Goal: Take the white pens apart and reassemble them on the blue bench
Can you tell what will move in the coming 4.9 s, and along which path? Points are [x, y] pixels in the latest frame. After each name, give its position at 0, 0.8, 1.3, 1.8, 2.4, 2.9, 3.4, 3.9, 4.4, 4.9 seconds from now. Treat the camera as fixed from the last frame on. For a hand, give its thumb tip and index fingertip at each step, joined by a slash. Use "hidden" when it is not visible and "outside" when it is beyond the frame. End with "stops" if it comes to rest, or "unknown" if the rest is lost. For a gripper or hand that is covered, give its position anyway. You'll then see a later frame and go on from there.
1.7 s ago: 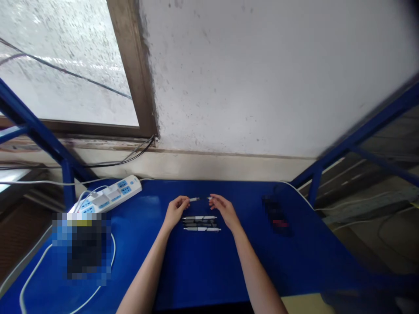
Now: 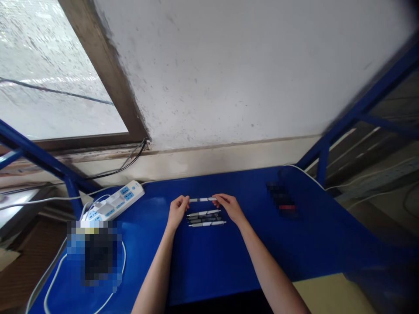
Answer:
left hand: [189, 197]/[187, 206] [192, 200]/[193, 202] [192, 199]/[191, 206] [190, 198]/[192, 204] [194, 201]/[193, 197] [193, 199]/[194, 205] [193, 200]/[195, 203] [193, 201]/[194, 199] stops

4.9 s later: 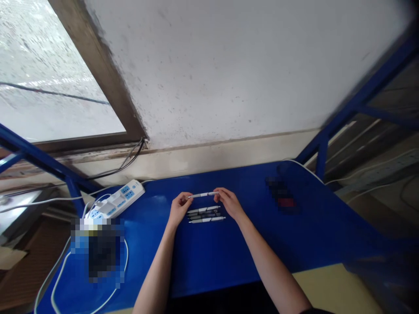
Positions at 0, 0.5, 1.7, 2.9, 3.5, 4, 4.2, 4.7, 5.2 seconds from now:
white pen barrel: [206, 208] [206, 208] [206, 208] [206, 208] [206, 200] stops
grey pen grip section: [194, 211] [194, 211] [194, 211] [194, 211] [193, 203] stops
left hand: [193, 198]/[192, 196] [189, 199]/[191, 197] [186, 198]/[190, 195] [189, 220]/[191, 212] [187, 209]/[189, 203] [187, 203]/[190, 200] [189, 203]/[190, 199] [189, 203]/[191, 209] [191, 205]/[191, 201]
right hand: [220, 190]/[215, 192] [217, 194]/[213, 190] [218, 194]/[213, 193] [222, 212]/[219, 206] [216, 200]/[215, 197] [213, 200]/[212, 199] [212, 200]/[212, 200] [215, 199]/[213, 198] [215, 197]/[213, 197]

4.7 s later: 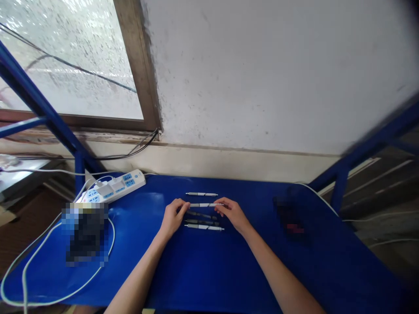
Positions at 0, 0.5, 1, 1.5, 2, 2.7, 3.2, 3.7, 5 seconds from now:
white pen barrel: [208, 205] [207, 204] [207, 205] [206, 206] [206, 206] [216, 198] [218, 194] [219, 192] [224, 202]
grey pen grip section: [194, 205] [195, 204] [194, 205] [193, 205] [192, 205] [188, 202] [182, 195] [182, 193] [182, 197]
left hand: [188, 203]/[189, 210] [191, 207]/[191, 202] [189, 204]/[191, 209] [188, 202]/[187, 212] [188, 202]/[187, 209] [183, 200]/[185, 200] [181, 199]/[179, 199] [183, 199]/[183, 193] [185, 200]/[183, 199]
right hand: [216, 205]/[214, 204] [217, 204]/[214, 204] [216, 204]/[214, 204] [215, 207]/[213, 206] [215, 206]/[214, 205] [224, 200]/[223, 199] [225, 200]/[225, 199] [225, 200]/[222, 196] [221, 202]/[221, 201]

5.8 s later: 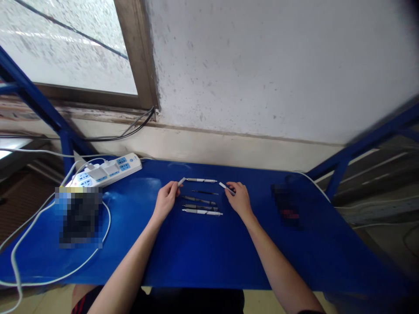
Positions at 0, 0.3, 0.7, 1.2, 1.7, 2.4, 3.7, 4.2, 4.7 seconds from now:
white pen barrel: [225, 188] [220, 185] [221, 186] [221, 186] [221, 185] [226, 189] [208, 193] stops
grey pen grip section: [181, 182] [184, 184] [185, 186] [189, 186] [194, 192] stops
left hand: [179, 182]/[183, 187] [184, 186]/[183, 186] [184, 187]/[184, 187] [186, 188]/[188, 188] [191, 192]/[193, 191] [189, 190]/[190, 190] [190, 191]/[191, 195] [190, 191]/[189, 197] [193, 194]/[192, 188]
right hand: [227, 188]/[225, 185] [216, 194]/[214, 192] [215, 194]/[214, 197] [216, 192]/[215, 195] [221, 187]/[219, 187] [225, 187]/[226, 187] [216, 192]/[212, 192] stops

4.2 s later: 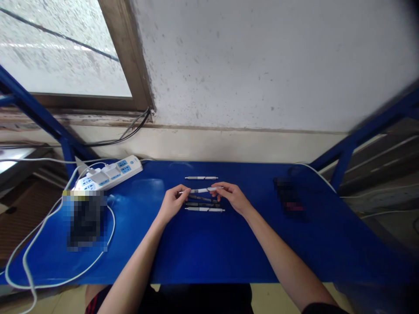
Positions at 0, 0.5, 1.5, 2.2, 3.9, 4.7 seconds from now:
white pen barrel: [206, 189] [206, 188] [207, 187] [208, 187] [231, 181] [211, 181]
grey pen grip section: [194, 191] [192, 190] [195, 188] [196, 189] [219, 186] [203, 177]
left hand: [191, 189]/[190, 195] [193, 192]/[193, 186] [191, 189]/[192, 189] [193, 191]/[192, 189] outside [196, 184]/[200, 177]
right hand: [216, 189]/[212, 187] [217, 187]/[212, 187] [219, 185]/[214, 185] [218, 186]/[213, 185] [244, 169]/[235, 177] [218, 185]/[214, 182]

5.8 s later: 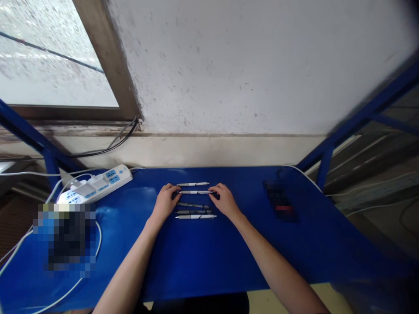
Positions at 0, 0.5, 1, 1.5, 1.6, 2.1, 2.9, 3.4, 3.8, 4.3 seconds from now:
dark grey pen: [193, 206] [193, 206] [193, 206] [193, 206] [193, 206] [195, 197] [195, 194] stops
left hand: [180, 193]/[182, 189] [179, 193]/[183, 191] [177, 191]/[180, 187] [188, 206]/[188, 205] [186, 205]/[187, 205] [187, 201]/[188, 199] [186, 195]/[187, 198] [188, 197]/[188, 197] [186, 193]/[186, 199] [184, 192]/[183, 199]
right hand: [211, 193]/[208, 192] [213, 192]/[209, 192] [211, 192]/[206, 188] [200, 206]/[200, 204] [200, 206]/[200, 205] [204, 196]/[203, 197] [207, 192]/[203, 193] [207, 191]/[203, 193] [208, 192]/[204, 191] [208, 192]/[204, 187]

